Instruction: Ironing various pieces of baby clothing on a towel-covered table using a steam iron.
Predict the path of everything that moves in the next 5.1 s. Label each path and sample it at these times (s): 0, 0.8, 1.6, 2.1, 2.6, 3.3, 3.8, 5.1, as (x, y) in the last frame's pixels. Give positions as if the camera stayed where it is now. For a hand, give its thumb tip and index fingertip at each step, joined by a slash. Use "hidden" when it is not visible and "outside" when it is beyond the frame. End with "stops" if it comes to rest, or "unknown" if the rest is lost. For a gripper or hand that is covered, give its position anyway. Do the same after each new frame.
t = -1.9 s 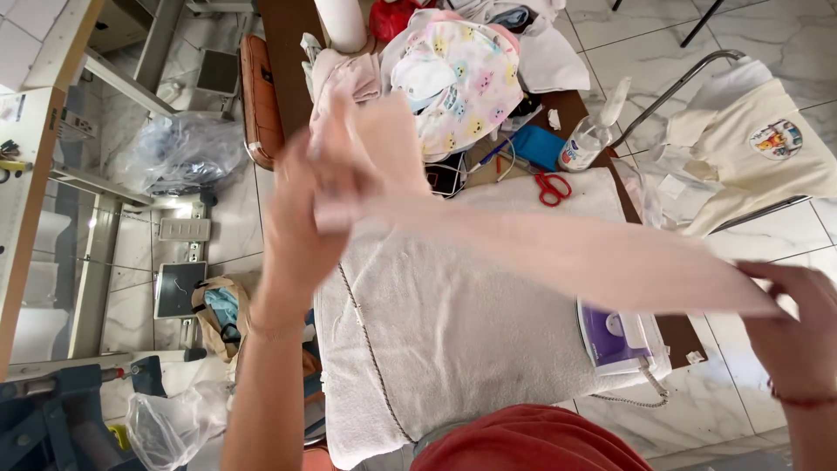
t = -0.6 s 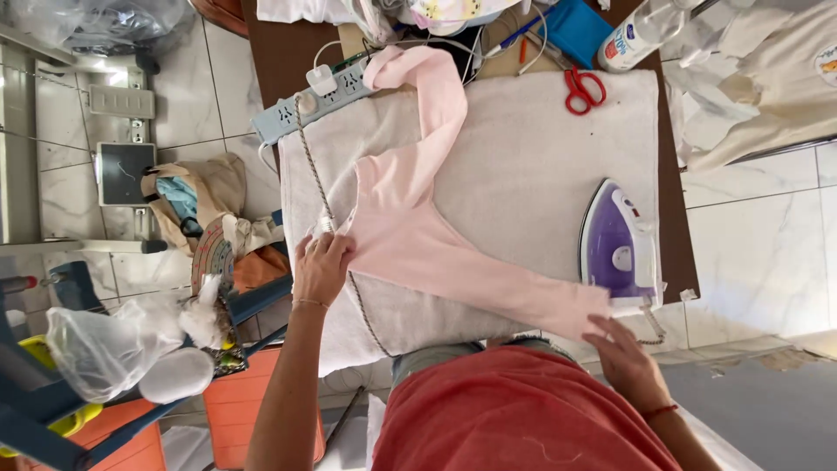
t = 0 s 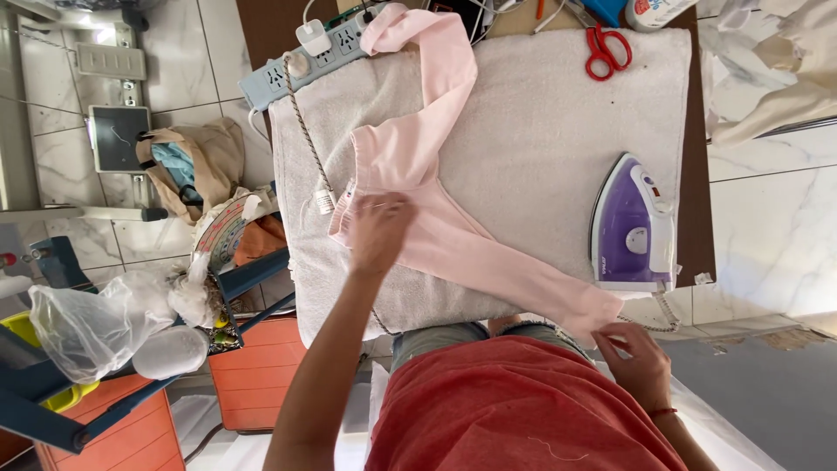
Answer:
light pink baby leggings: (425, 203) (425, 202) (457, 185) (416, 188) (415, 187) (428, 187) (423, 177) (423, 177)
purple and white steam iron: (633, 229) (633, 229) (633, 229) (633, 229) (633, 229) (633, 229) (636, 223) (587, 319)
left hand: (405, 213)/(410, 218) (415, 183)/(413, 182) (381, 148)/(366, 146) (366, 171)/(365, 142) (468, 244)/(479, 215) (563, 312)/(593, 296) (566, 347)/(579, 342) (383, 274)/(374, 256)
right hand: (596, 336)/(600, 333) (594, 305)/(606, 310) (710, 280)/(749, 220) (598, 309)/(627, 282) (584, 328)/(624, 287) (619, 345)/(620, 303) (644, 235)/(670, 209) (555, 341)/(555, 308)

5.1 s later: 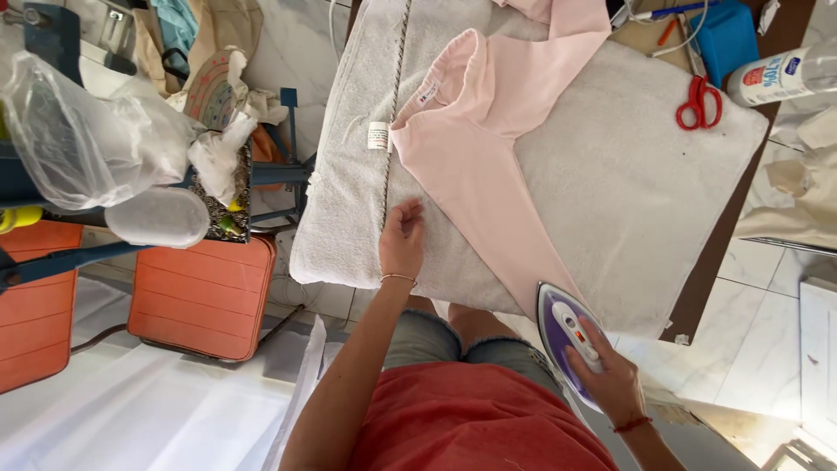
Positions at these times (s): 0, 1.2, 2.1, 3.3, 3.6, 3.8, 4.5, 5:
light pink baby leggings: (487, 144) (495, 137) (497, 128) (492, 140) (492, 147) (499, 143) stops
purple and white steam iron: (573, 343) (452, 182) (450, 152) (472, 180) (568, 310) (583, 313) (561, 244) (551, 256)
left hand: (419, 227)/(418, 205) (415, 145)/(409, 128) (409, 124)/(395, 119) (404, 128)/(394, 122) (404, 127)/(394, 124) (405, 134)/(415, 116) (458, 200)/(448, 158) (452, 195)/(443, 155)
right hand: (567, 353)/(580, 322) (471, 206)/(486, 172) (463, 175)/(477, 145) (472, 208)/(469, 172) (556, 335)/(553, 299) (573, 328)/(585, 294) (539, 241)/(555, 209) (539, 263)/(553, 233)

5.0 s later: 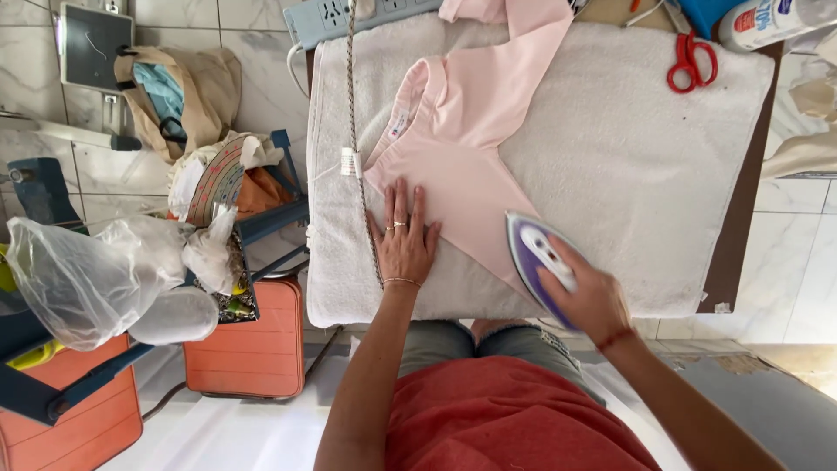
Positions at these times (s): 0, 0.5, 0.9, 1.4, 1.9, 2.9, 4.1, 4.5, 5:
light pink baby leggings: (471, 157) (470, 157) (473, 161) (484, 172) (546, 386) (443, 151) (466, 165) (462, 164) (455, 167)
purple and white steam iron: (547, 268) (493, 242) (592, 299) (675, 208) (689, 214) (689, 214) (689, 214) (689, 214) (679, 208)
left hand: (438, 223)/(420, 188) (407, 215)/(388, 185) (408, 203)/(405, 168) (479, 87)/(465, 96) outside (577, 291)/(575, 276) (615, 337)/(619, 320) (609, 293)/(613, 250) (605, 332)/(608, 324)
right hand: (538, 275)/(546, 240) (483, 268)/(472, 227) (598, 319)/(596, 283) (691, 208)/(758, 155) (551, 300)/(515, 306) (634, 300)/(622, 295) (672, 320)/(664, 305) (651, 308)/(666, 307) (693, 210)/(733, 182)

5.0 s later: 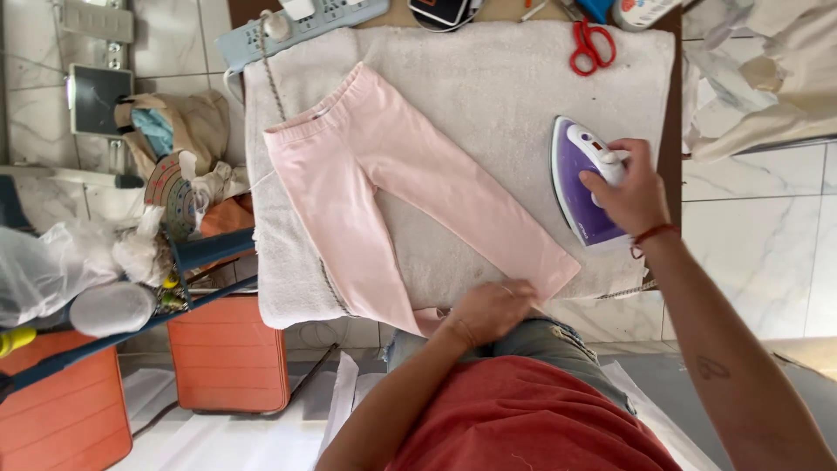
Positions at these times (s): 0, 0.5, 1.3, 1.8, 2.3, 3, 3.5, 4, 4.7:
light pink baby leggings: (379, 164) (379, 164) (385, 155) (379, 147) (377, 151) (376, 151) (369, 171) (376, 160) (352, 170)
purple and white steam iron: (590, 181) (482, 220) (509, 228) (486, 241) (440, 169) (471, 201) (409, 150) (437, 194) (399, 173)
left hand: (531, 307)/(536, 301) (358, 241)/(355, 224) (363, 103)/(347, 78) (363, 64)/(350, 58) (357, 60)/(348, 54) (352, 64)/(350, 54) (357, 67)/(355, 58) (355, 66)/(354, 57) (347, 64)/(346, 53)
right hand: (583, 176)/(616, 146) (454, 227)/(475, 199) (474, 220)/(495, 187) (447, 229)/(461, 198) (395, 144)/(419, 117) (429, 183)/(451, 155) (354, 133)/(370, 104) (393, 187)/(390, 152) (349, 158)/(358, 126)

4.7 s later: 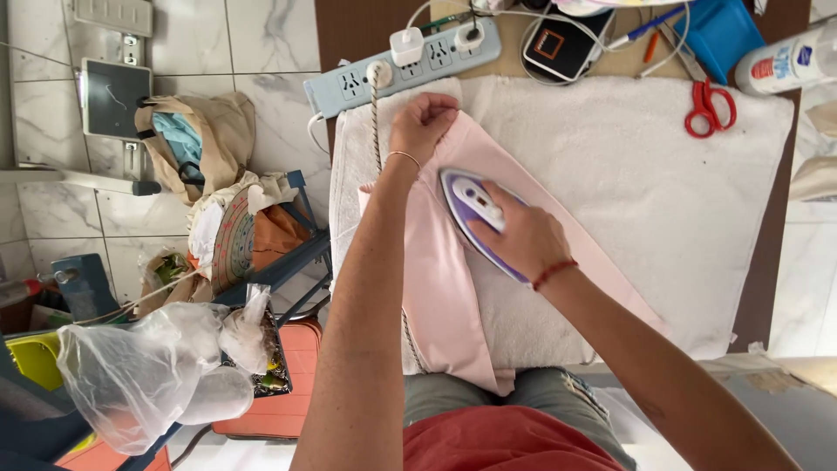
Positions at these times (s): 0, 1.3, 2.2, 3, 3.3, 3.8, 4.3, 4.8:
light pink baby leggings: (438, 216) (532, 276) outside outside outside (533, 341) (508, 302) (508, 306)
purple and white steam iron: (487, 220) (717, 243) stops
left hand: (456, 112)/(455, 99) (515, 280)/(493, 271) unknown
right hand: (473, 230)/(479, 190) (714, 257)/(801, 189) (717, 227)/(672, 235) outside outside (571, 410)/(574, 405) (600, 173)/(612, 173) (515, 308)/(502, 282)

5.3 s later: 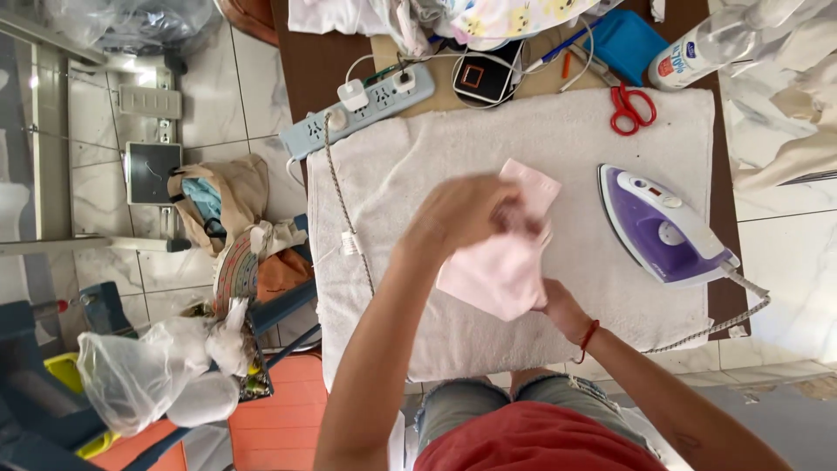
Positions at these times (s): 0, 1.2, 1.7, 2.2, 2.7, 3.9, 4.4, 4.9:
light pink baby leggings: (500, 262) (516, 226) (480, 268) (466, 302) (446, 338) (514, 265) outside outside
left hand: (504, 229)/(516, 209) (488, 259)/(475, 258) (387, 325)/(444, 296) (402, 415)/(396, 399) (414, 403)/(406, 410) (459, 301)/(440, 266) (484, 226)/(489, 198) outside
right hand: (542, 280)/(516, 293) (537, 209)/(564, 199) (477, 350)/(473, 333) (527, 200)/(546, 188) (455, 367)/(448, 335) (533, 265)/(556, 266) outside (656, 51)/(670, 41)

